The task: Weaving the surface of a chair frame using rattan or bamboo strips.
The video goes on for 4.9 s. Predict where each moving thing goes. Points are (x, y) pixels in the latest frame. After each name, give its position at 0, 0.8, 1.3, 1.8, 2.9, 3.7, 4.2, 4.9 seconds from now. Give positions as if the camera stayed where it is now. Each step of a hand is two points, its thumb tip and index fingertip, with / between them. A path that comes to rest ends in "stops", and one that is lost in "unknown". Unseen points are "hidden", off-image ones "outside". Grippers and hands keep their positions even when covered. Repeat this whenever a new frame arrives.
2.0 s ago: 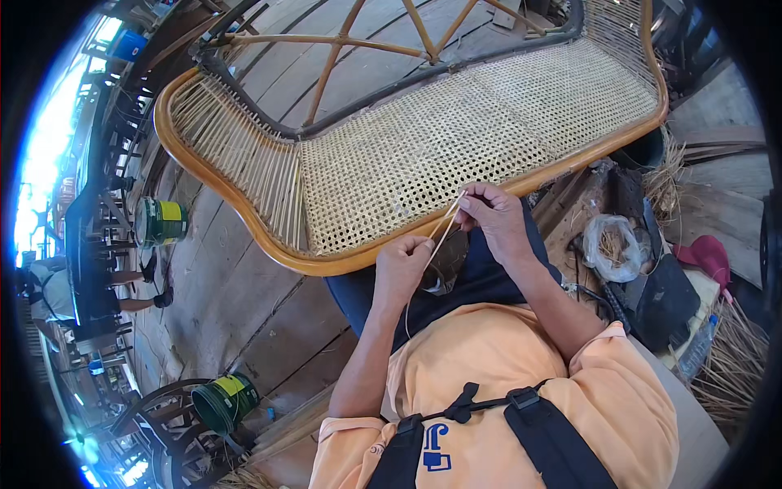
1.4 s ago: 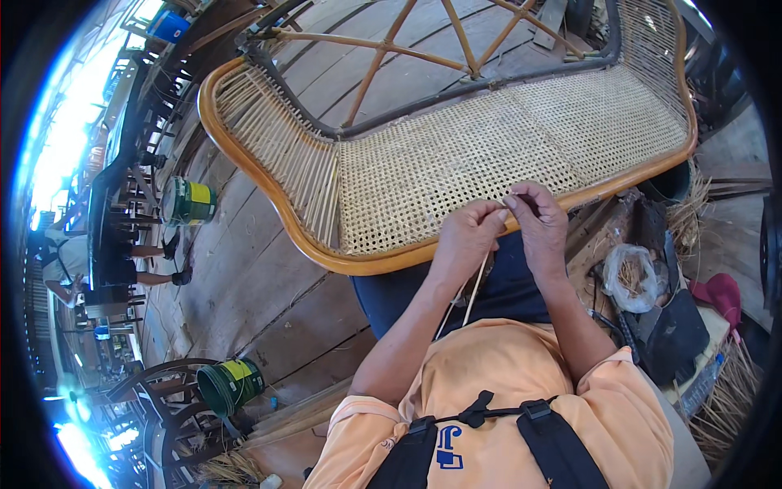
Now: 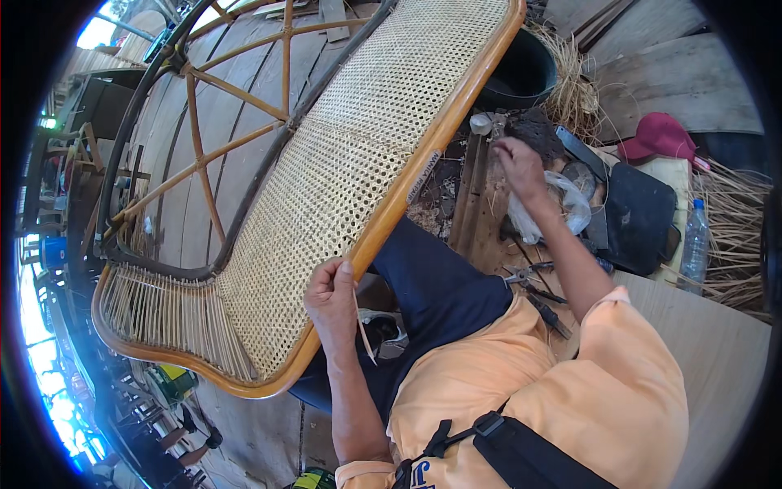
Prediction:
thin glue applicator stick: hidden hidden hidden hidden (462, 170) (469, 179) (511, 132) hidden
left hand: (346, 264)/(348, 263) (339, 278)/(334, 283) (362, 260)/(350, 253) (363, 251)/(353, 248) (334, 248)/(333, 248) (453, 211)/(451, 204) (442, 220)/(437, 223) (448, 226)/(446, 229)
right hand: (495, 148)/(495, 143) (440, 150)/(440, 148) (430, 177)/(431, 178) (436, 184)/(436, 183) (479, 178)/(481, 183) (487, 178)/(490, 186) (532, 139)/(532, 140) (488, 112)/(490, 114)

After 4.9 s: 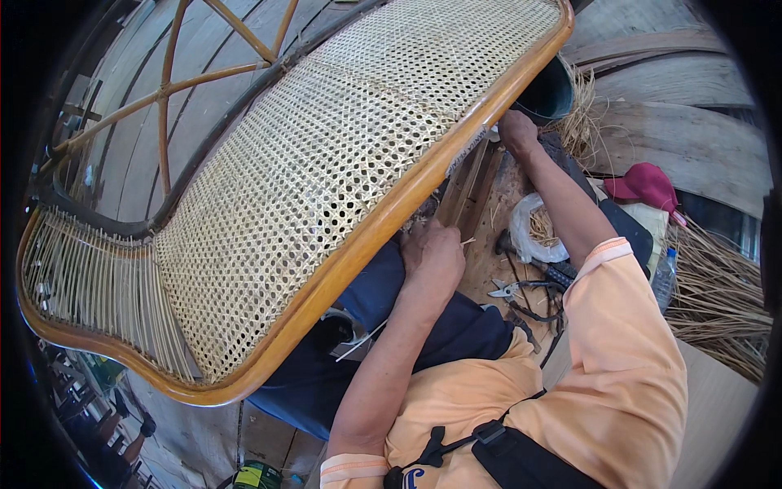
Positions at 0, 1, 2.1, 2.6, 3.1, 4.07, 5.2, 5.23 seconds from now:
long thin rattan strip: (362, 341) (460, 195) (455, 196) (456, 192) (457, 190) hidden (108, 349) (109, 345)
thin glue applicator stick: hidden (504, 185) (475, 195) (477, 192) (475, 192) (511, 137) hidden hidden
left hand: (456, 236)/(450, 238) (457, 205)/(460, 210) (455, 201)/(453, 202) (456, 201)/(455, 201) (456, 200)/(457, 199) (309, 369)/(314, 362) (165, 312)/(170, 312) (165, 311)/(170, 311)
right hand: (501, 122)/(501, 124) (523, 190)/(519, 192) (496, 204)/(495, 198) (495, 202)/(491, 197) (490, 203)/(484, 199) (513, 148)/(514, 142) (523, 128)/(520, 114) (512, 133)/(508, 118)

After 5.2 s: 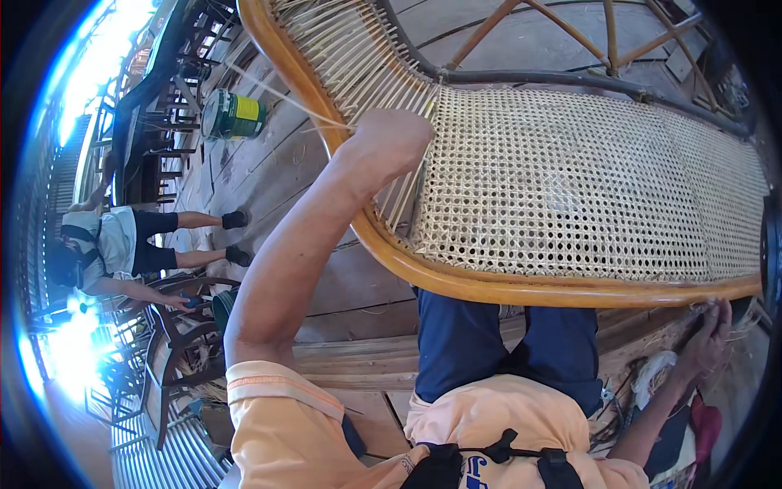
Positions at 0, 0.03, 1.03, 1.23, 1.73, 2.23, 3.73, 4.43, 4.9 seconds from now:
long thin rattan strip: (305, 110) (310, 108) (402, 212) (401, 217) (401, 195) (396, 204) hidden (314, 226) hidden
left hand: (409, 144)/(408, 148) (411, 143)/(409, 147) (417, 146)/(418, 148) (426, 148)/(426, 150) (431, 141)/(429, 137) (433, 152)/(429, 150) (401, 132)/(392, 127) (411, 153)/(399, 146) (390, 191)/(389, 169)
right hand: (718, 312)/(723, 301) (713, 308)/(719, 297) (670, 266)/(671, 255) (670, 264)/(670, 254) (671, 260)/(672, 251) (672, 256)/(673, 246) (644, 402)/(647, 397) (654, 376)/(657, 374) (651, 385)/(653, 384)

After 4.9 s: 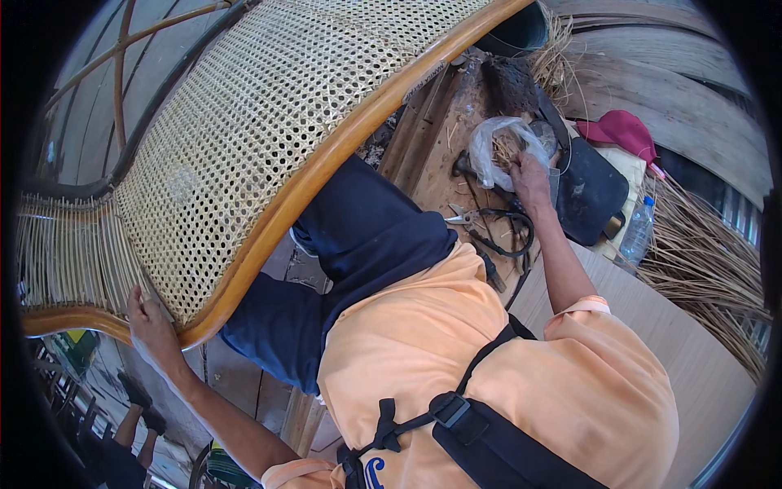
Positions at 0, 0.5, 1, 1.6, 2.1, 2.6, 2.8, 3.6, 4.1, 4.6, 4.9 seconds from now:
long thin rattan strip: hidden hidden hidden hidden (163, 268) (187, 273) (187, 276) (203, 280) (211, 281) (192, 292) hidden
left hand: (144, 302)/(136, 287) (151, 309)/(143, 292) (150, 307)/(141, 293) (152, 306)/(141, 290) (181, 307)/(173, 293) (201, 314)/(192, 300) (202, 314)/(189, 299) (218, 327)/(200, 315) (226, 327)/(204, 319) (220, 331)/(203, 321) (207, 337)/(194, 325)
right hand: (512, 164)/(515, 161) (511, 145)/(511, 139) (517, 149)/(514, 142) (526, 143)/(523, 138) (202, 192)/(204, 194) (173, 243)/(173, 240) (175, 251)/(172, 249) (179, 236)/(172, 242) (186, 239)/(180, 240) (195, 166)/(184, 146) (485, 128)/(477, 119)

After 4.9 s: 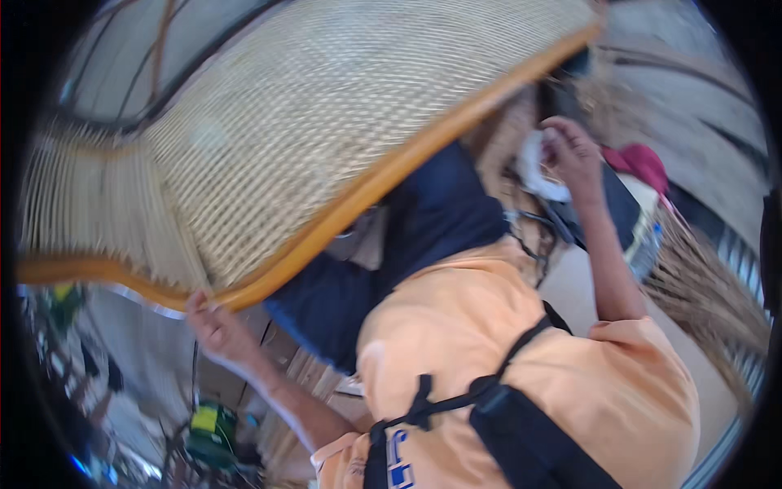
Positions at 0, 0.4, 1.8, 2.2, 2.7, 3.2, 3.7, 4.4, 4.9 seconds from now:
long thin rattan strip: hidden hidden (216, 257) (212, 253) (213, 252) (199, 248) stops
left hand: (213, 306)/(199, 290) (218, 309)/(204, 297) (242, 305)/(254, 314) (242, 306)/(253, 316) (241, 305)/(253, 313) (238, 314)/(249, 316) (263, 331)/(264, 326) (360, 367)/(352, 364) (190, 297)/(180, 285)
right hand: (549, 134)/(542, 125) (520, 223)/(521, 217) (272, 295)/(322, 268) (261, 303)/(307, 273) (265, 308)/(295, 267) (279, 297)/(300, 261) (516, 194)/(523, 189) (402, 142)/(396, 135) (192, 218)/(176, 203)

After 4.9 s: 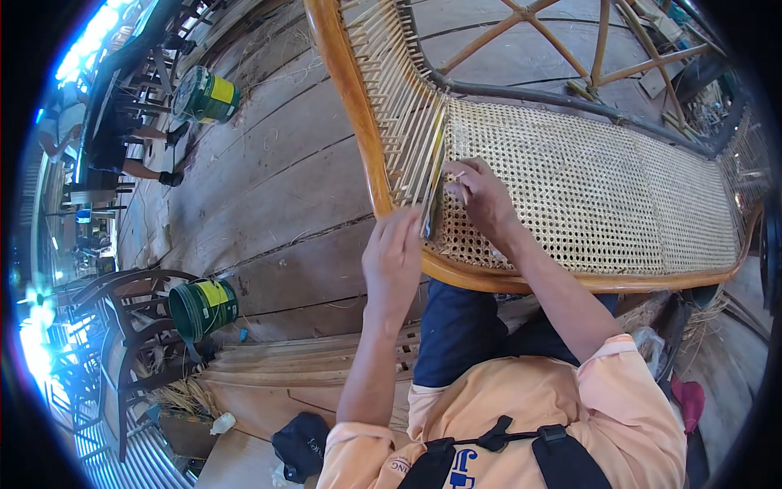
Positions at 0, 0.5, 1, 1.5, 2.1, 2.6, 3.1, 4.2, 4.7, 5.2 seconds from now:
small rattan peg: (461, 177) (476, 153) (459, 134) (455, 131) (459, 142) (472, 138) (484, 134) (490, 117) (488, 114) (486, 112)
left hand: (411, 228)/(412, 214) (468, 168)/(474, 159) (461, 132)/(460, 130) (453, 118)/(450, 115) (457, 135)/(455, 132) (460, 147)/(460, 142) (481, 139)/(479, 140) (488, 126)/(485, 124) (485, 123)/(482, 123) (483, 120)/(484, 120)
right hand: (450, 187)/(451, 167) (473, 161)/(475, 151) (649, 258)/(650, 252) (664, 298)/(667, 295) (672, 282)/(670, 280) (672, 275)/(667, 273) (683, 306)/(685, 299) (543, 137)/(539, 132) (533, 128)/(529, 119) (533, 129)/(525, 122)

